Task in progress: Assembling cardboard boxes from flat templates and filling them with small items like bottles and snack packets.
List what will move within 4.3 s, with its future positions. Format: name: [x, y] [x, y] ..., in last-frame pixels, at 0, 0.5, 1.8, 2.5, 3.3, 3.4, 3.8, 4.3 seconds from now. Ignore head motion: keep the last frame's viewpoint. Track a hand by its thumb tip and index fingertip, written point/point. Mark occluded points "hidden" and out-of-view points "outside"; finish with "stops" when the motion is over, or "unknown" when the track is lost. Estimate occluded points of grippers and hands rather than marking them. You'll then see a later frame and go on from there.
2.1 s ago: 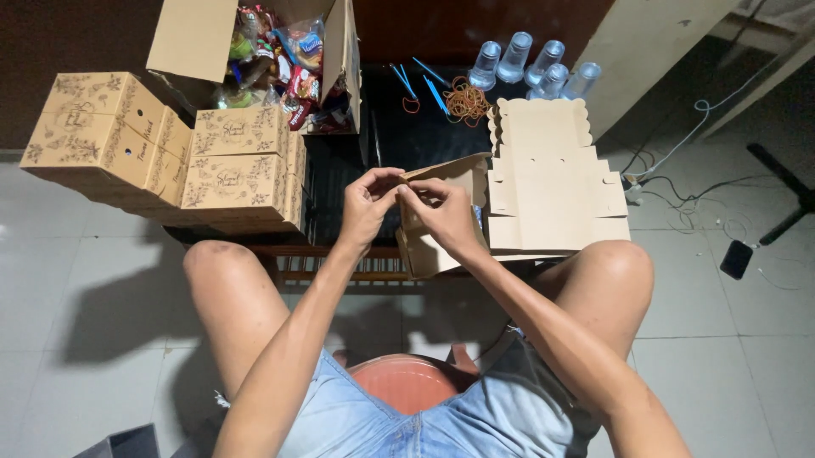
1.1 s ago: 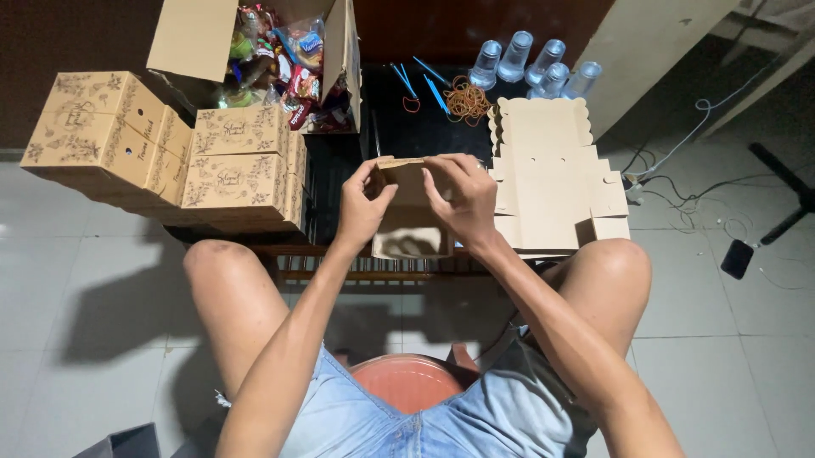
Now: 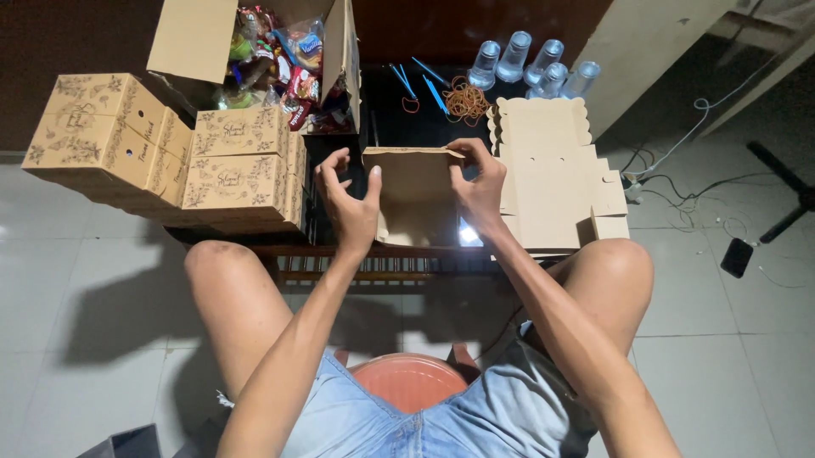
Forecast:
kraft cardboard snack box with scalloped lid: [414, 196] [398, 203] [385, 197] stops
left hand: [377, 171]/[347, 151] [422, 193]/[423, 201] [397, 183]/[401, 189] [406, 186]/[405, 187] [407, 187]/[412, 186] [411, 190]/[414, 187] [411, 189]/[415, 188] [406, 189]/[406, 190]
right hand: [452, 161]/[447, 147] [423, 183]/[408, 179] [417, 187]/[409, 173] [412, 184]/[418, 161] [414, 186]/[427, 148] [414, 187]/[426, 149] [414, 188]/[419, 157] [414, 187]/[416, 169]

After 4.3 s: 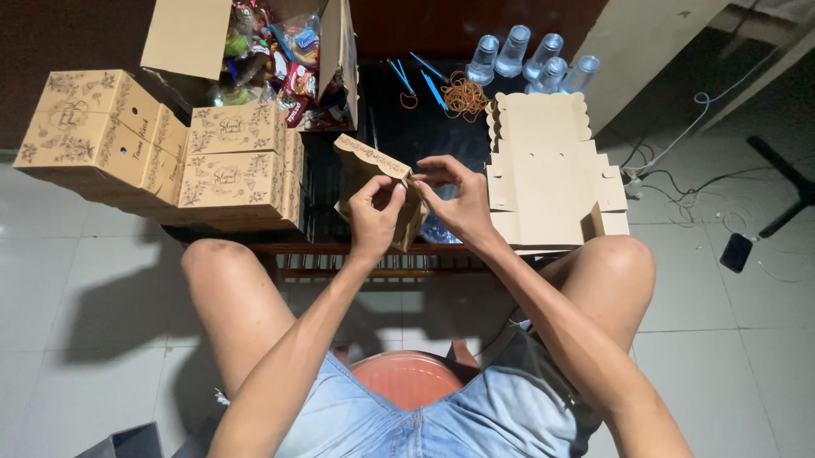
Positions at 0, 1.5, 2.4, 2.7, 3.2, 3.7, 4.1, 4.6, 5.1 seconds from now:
kraft cardboard snack box with scalloped lid: [381, 192] [378, 192] [376, 193] [377, 193] [374, 193] [377, 191] [380, 191] [392, 198] [403, 196]
left hand: [405, 185]/[405, 187] [405, 185]/[409, 188] [405, 184]/[410, 183] [405, 187]/[413, 183] [406, 187]/[409, 184] [404, 190]/[418, 190] [415, 200]/[425, 185] [436, 246]/[425, 223] [409, 244]/[410, 234]
right hand: [413, 184]/[414, 165] [414, 186]/[412, 165] [410, 189]/[405, 169] [411, 189]/[406, 170] [407, 192]/[403, 173] [409, 194]/[413, 168] [421, 189]/[418, 168] [437, 182]/[436, 171] [440, 180]/[438, 164]

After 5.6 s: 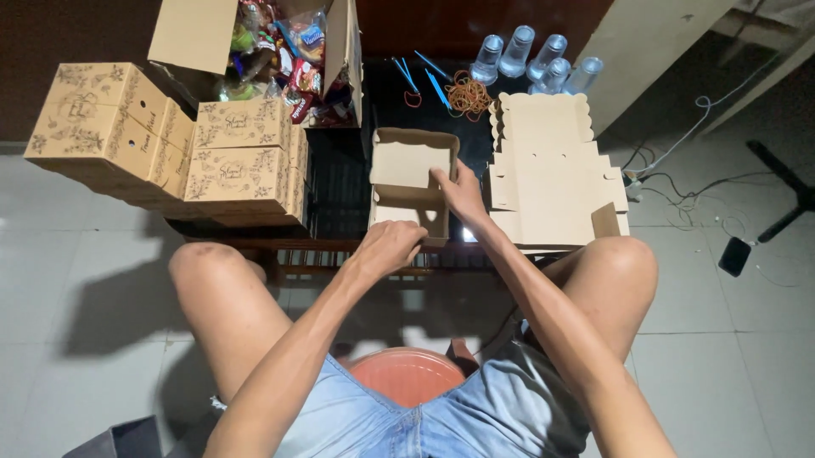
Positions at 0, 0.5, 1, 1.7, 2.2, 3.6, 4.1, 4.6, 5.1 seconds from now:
clear plastic water cup: [553, 76] [553, 76] [553, 76] [553, 76] [553, 76] [542, 77] [540, 67] [457, 177] [436, 196]
left hand: [417, 246]/[417, 244] [436, 230]/[425, 231] [394, 199]/[399, 182] [389, 190]/[394, 182] [442, 236]/[420, 174] [441, 232]/[422, 177] [439, 226]/[421, 181] [443, 227]/[422, 156] [422, 227]/[444, 185]
right hand: [429, 168]/[432, 175] [414, 181]/[425, 173] [414, 198]/[411, 183] [427, 187]/[425, 182] [427, 165]/[435, 149] [551, 88]/[548, 67] [546, 81]/[544, 54] [459, 161]/[462, 138] [435, 166]/[432, 164]

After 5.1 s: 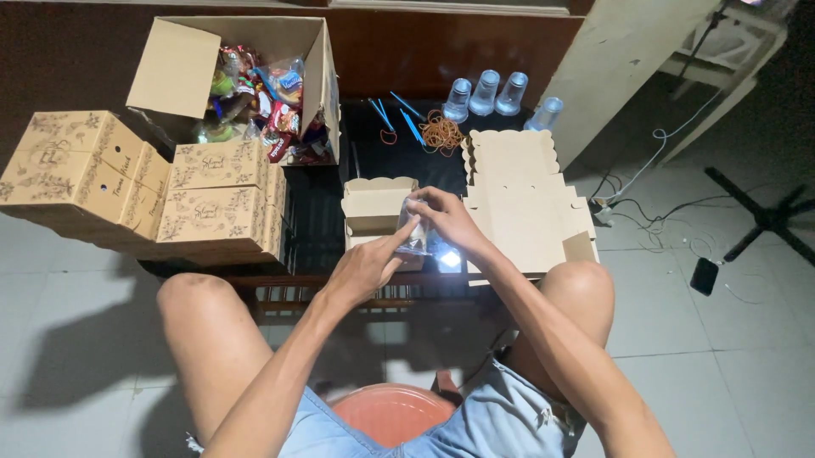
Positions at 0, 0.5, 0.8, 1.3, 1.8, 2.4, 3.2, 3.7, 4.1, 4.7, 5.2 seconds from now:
clear plastic water cup: [411, 229] [405, 238] [403, 239] stops
clear and blue bread packet: [285, 80] [285, 80] [285, 80] [285, 80] [285, 80] [285, 80] [285, 80] [285, 80] [286, 82] [217, 39] [198, 61]
dark red and white snack packet: [283, 118] [283, 118] [283, 118] [283, 118] [283, 118] [283, 118] [283, 118] [283, 118] [288, 103] [236, 65] [223, 85]
left hand: [397, 260]/[417, 219] [400, 254]/[413, 232] [403, 247]/[410, 227] [395, 253]/[408, 243] [397, 253]/[396, 238] [368, 215]/[369, 203] [294, 114]/[303, 97] [298, 99]/[291, 90] [294, 108]/[281, 102] [227, 63]/[221, 55] [210, 91]/[196, 92]
right hand: [408, 202]/[405, 199] [415, 203]/[415, 196] [417, 220]/[414, 199] [414, 235]/[407, 201] [418, 231]/[409, 196] [409, 243]/[407, 224] [408, 256]/[412, 234] [409, 255]/[412, 231] [410, 245]/[415, 217] [412, 251]/[415, 222] [401, 262]/[404, 230]

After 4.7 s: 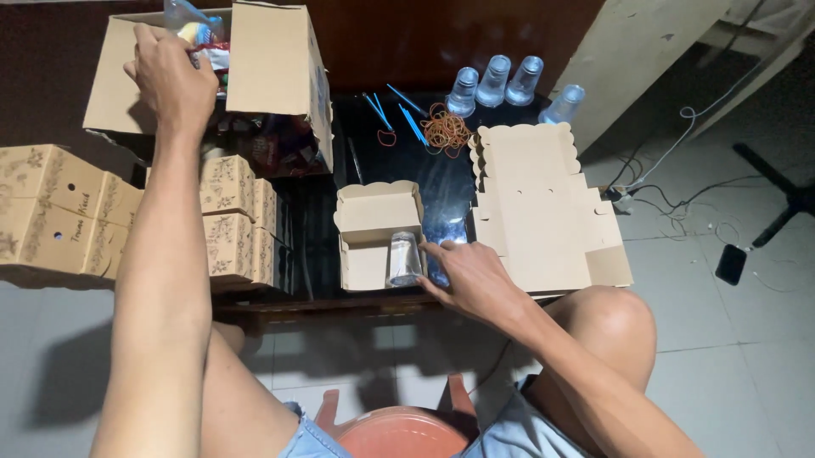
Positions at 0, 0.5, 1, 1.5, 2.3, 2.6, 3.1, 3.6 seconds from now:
clear and blue bread packet: [190, 25] [169, 56] [366, 219] [384, 232] [373, 243] [371, 244] hidden hidden
dark red and white snack packet: [213, 59] [202, 85] [364, 236] [344, 221] [337, 218] [348, 216] [370, 228] [376, 226]
left hand: [200, 58]/[192, 49] [176, 103]/[159, 106] [349, 261]/[346, 251] [327, 243]/[327, 240] [323, 241]/[322, 241] [333, 244]/[329, 244] [384, 266]/[377, 257] [380, 267]/[382, 242]
right hand: [420, 277]/[423, 241] [408, 292]/[411, 253] [390, 245]/[386, 231] [387, 230]/[394, 229] [386, 258]/[388, 242] [398, 267]/[386, 244] [387, 262]/[386, 250] [391, 272]/[387, 246]

